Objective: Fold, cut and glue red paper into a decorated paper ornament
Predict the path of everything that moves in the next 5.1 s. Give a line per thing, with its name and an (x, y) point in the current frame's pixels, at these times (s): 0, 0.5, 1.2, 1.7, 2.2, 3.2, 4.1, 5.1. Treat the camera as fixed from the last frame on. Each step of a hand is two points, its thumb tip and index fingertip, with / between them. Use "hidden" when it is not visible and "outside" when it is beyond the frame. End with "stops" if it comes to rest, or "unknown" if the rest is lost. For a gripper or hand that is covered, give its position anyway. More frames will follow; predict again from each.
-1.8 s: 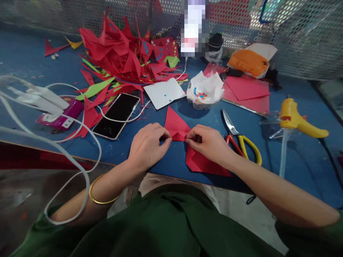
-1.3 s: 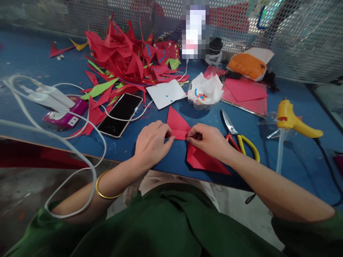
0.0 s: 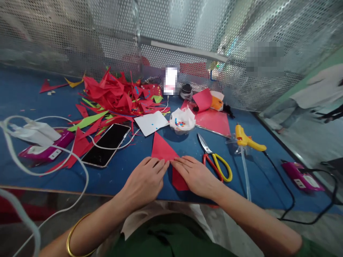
folded red paper ornament: (171, 160) (170, 160) (170, 160) (171, 163) (173, 162) (194, 147) (186, 144) (179, 151)
yellow hot glue gun: (245, 139) (245, 139) (245, 139) (245, 139) (245, 139) (245, 139) (244, 134) (229, 131)
left hand: (163, 174)/(169, 164) (162, 173)/(167, 164) (157, 178)/(160, 167) (166, 179)/(167, 160) (159, 164)/(159, 157) (178, 131)/(171, 148) (181, 140)/(186, 138) (181, 139)/(181, 139)
right hand: (181, 173)/(170, 163) (179, 173)/(168, 163) (181, 172)/(170, 163) (183, 172)/(172, 163) (188, 171)/(172, 160) (187, 144)/(190, 136) (240, 137)/(237, 127) unknown

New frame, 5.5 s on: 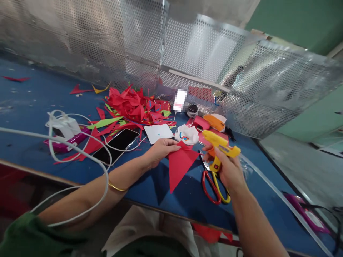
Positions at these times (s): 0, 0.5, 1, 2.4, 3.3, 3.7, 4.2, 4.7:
yellow hot glue gun: (221, 146) (211, 163) (204, 164) stops
right hand: (214, 147)/(209, 149) (201, 164)/(201, 165) (195, 166)/(199, 167) (195, 166)/(202, 169) (194, 166)/(201, 168) (195, 166)/(202, 169) stops

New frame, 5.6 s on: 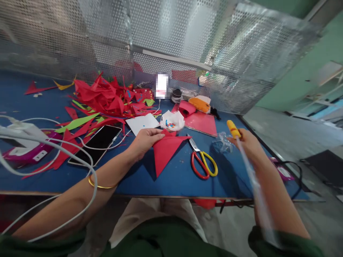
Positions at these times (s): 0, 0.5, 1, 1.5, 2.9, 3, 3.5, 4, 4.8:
folded red paper ornament: (168, 147) (166, 142) (168, 133) (168, 139) (172, 143) (170, 145) stops
yellow hot glue gun: (234, 131) (230, 139) stops
left hand: (167, 135)/(168, 135) (166, 131)/(166, 130) (165, 124)/(167, 123) (165, 127)/(165, 127) (171, 126)/(171, 135) (169, 125)/(169, 138) (172, 135)/(171, 139) (174, 142)/(173, 140) (173, 133)/(171, 140)
right hand: (227, 137)/(229, 136) (234, 139)/(233, 133) (240, 169)/(231, 154) (216, 209)/(208, 194) (181, 133)/(179, 135) (180, 134)/(176, 137) (179, 135)/(175, 131) (175, 135)/(173, 134) (176, 136)/(173, 134)

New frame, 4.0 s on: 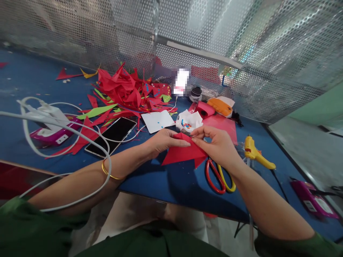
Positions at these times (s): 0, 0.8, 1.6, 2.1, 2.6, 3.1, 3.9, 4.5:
folded red paper ornament: (185, 150) (185, 150) (184, 151) (183, 151) (186, 151) (189, 155) stops
left hand: (191, 146)/(190, 143) (192, 135)/(188, 143) (190, 136)/(186, 143) (190, 145)/(188, 139) (186, 144)/(189, 134) (182, 132)/(186, 130) (188, 151)/(187, 147) (188, 149)/(185, 149)
right hand: (194, 138)/(191, 136) (194, 139)/(191, 136) (193, 141)/(190, 137) (192, 140)/(190, 137) (201, 142)/(194, 143) (195, 148)/(194, 143) (194, 142)/(190, 143) (258, 156)/(255, 150)

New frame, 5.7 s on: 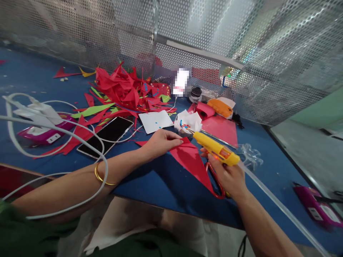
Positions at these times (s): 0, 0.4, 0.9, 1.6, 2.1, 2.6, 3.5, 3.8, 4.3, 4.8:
folded red paper ornament: (182, 151) (183, 151) (182, 152) (183, 153) (183, 153) (182, 152) (185, 153) (186, 155) (187, 157) (185, 157)
yellow hot glue gun: (217, 149) (214, 155) (210, 156) (211, 156) (211, 155) (210, 156) (255, 147) (255, 152) stops
left hand: (182, 142)/(184, 145) (182, 141)/(182, 146) (183, 142)/(183, 146) (183, 143)/(183, 148) (183, 144)/(183, 147) (182, 143)/(183, 146) (180, 144)/(186, 144) (182, 145)/(188, 145) (182, 144)/(189, 149) (187, 148)/(182, 153)
right hand: (208, 154)/(202, 150) (206, 157)/(207, 159) (202, 159)/(205, 159) (203, 160)/(207, 160) (203, 161)/(208, 161) (203, 160)/(208, 161) (255, 155)/(252, 148) (254, 151)/(251, 144) (195, 149)/(195, 151) (190, 148)/(190, 145)

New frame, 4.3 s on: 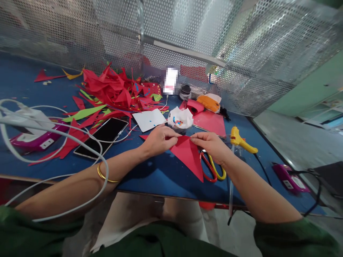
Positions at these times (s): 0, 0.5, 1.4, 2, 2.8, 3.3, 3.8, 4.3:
folded red paper ornament: (182, 148) (180, 149) (180, 152) (178, 148) (172, 155) stops
red and yellow handled scissors: (210, 158) (210, 158) (210, 158) (210, 158) (210, 158) (210, 158) (208, 157) (214, 150)
left hand: (177, 138)/(183, 142) (181, 140)/(177, 146) (181, 141)/(178, 146) (172, 130)/(172, 134) (166, 161)/(168, 147) (168, 174)/(166, 149) (165, 169)/(169, 153) (173, 182)/(174, 161)
right hand: (188, 140)/(189, 143) (184, 140)/(184, 138) (178, 149)/(181, 143) (187, 143)/(188, 138) (181, 162)/(179, 148) (171, 167)/(176, 150) (217, 171)/(215, 166) (209, 162)/(208, 157)

